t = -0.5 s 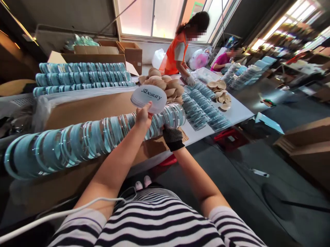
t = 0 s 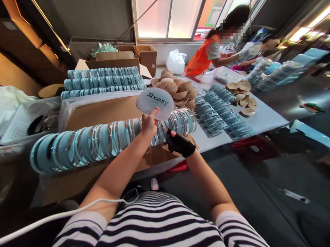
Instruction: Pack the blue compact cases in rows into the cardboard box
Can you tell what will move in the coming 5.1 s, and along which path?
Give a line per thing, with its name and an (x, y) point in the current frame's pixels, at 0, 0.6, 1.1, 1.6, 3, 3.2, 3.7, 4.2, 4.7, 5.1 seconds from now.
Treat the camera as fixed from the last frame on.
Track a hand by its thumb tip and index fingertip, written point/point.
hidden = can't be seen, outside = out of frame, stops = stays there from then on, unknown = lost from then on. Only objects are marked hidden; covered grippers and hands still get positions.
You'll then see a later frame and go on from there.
stack of round white Sbeauty labels: (154, 104) (153, 109) (135, 103) (136, 103) (138, 103) (134, 104) (119, 106) (119, 104) stops
round white Sbeauty label: hidden (165, 112) (168, 142) (157, 131) hidden hidden hidden hidden hidden hidden
round white Sbeauty label: hidden hidden hidden hidden hidden (144, 108) (149, 144) (141, 131) hidden hidden
left hand: (159, 107)/(154, 103) (162, 120)/(159, 116) (141, 109)/(137, 104) (141, 109)/(136, 103) (142, 111)/(138, 107) (144, 114)/(141, 109) (122, 109)/(117, 102) (124, 110)/(119, 104) (124, 110)/(119, 104) (127, 109)/(124, 106)
right hand: (168, 128)/(162, 134) (174, 116)/(181, 104) (177, 141)/(182, 142) (160, 137)/(162, 136) unknown

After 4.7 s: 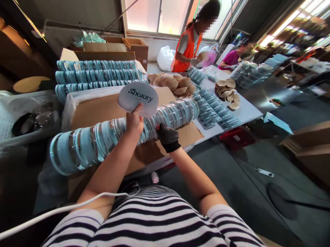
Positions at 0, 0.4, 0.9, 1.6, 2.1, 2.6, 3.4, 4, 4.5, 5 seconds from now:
stack of round white Sbeauty labels: (138, 99) (139, 99) (141, 107) (120, 100) (123, 102) (126, 101) (105, 96) (96, 106) (98, 108) (107, 106)
round white Sbeauty label: hidden hidden (151, 110) (144, 128) (144, 125) hidden hidden hidden hidden hidden
round white Sbeauty label: hidden hidden hidden hidden hidden hidden (143, 93) (132, 136) hidden hidden
left hand: (143, 104)/(137, 99) (146, 104)/(141, 101) (152, 114)/(147, 109) (124, 104)/(118, 98) (128, 103)/(125, 102) (130, 105)/(127, 103) (118, 104)/(114, 99) (103, 109)/(96, 103) (104, 111)/(99, 105) (113, 113)/(111, 110)
right hand: (158, 128)/(158, 130) (151, 129)/(154, 130) (159, 111)/(162, 98) (147, 130)/(149, 126) (147, 128)/(148, 128) (153, 109)/(152, 106) (159, 107)/(159, 100) (134, 142)/(138, 137) (136, 138)/(138, 139) (133, 115)/(137, 108)

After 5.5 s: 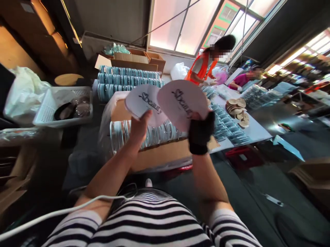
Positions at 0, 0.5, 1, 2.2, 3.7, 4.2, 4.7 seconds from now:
stack of round white Sbeauty labels: (144, 104) (125, 104) (126, 104) (131, 103) (108, 106) (115, 107) (118, 105)
round white Sbeauty label: (182, 104) (158, 144) (151, 128) hidden hidden hidden hidden
left hand: (150, 109)/(144, 103) (134, 107)/(125, 101) (132, 108)/(125, 103) (137, 109)/(132, 104) (109, 108)/(109, 107) (119, 109)/(114, 105) (128, 111)/(127, 110)
right hand: (191, 116)/(193, 111) (162, 144)/(161, 139) (155, 137)/(155, 137) (155, 110)/(159, 95) (138, 138)/(141, 139) (142, 138)/(140, 139) (139, 117)/(140, 108)

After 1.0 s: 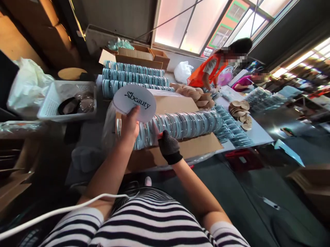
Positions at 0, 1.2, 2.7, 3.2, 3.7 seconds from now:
stack of round white Sbeauty labels: (135, 103) (139, 102) (116, 104) (123, 106) (125, 104)
left hand: (141, 108)/(133, 102) (145, 109)/(139, 103) (116, 106)/(116, 105) (127, 108)/(122, 103) (136, 111)/(134, 109)
right hand: (160, 138)/(160, 137) (162, 111)/(167, 95) (143, 137)/(145, 139) (147, 138)/(145, 139) (147, 116)/(148, 107)

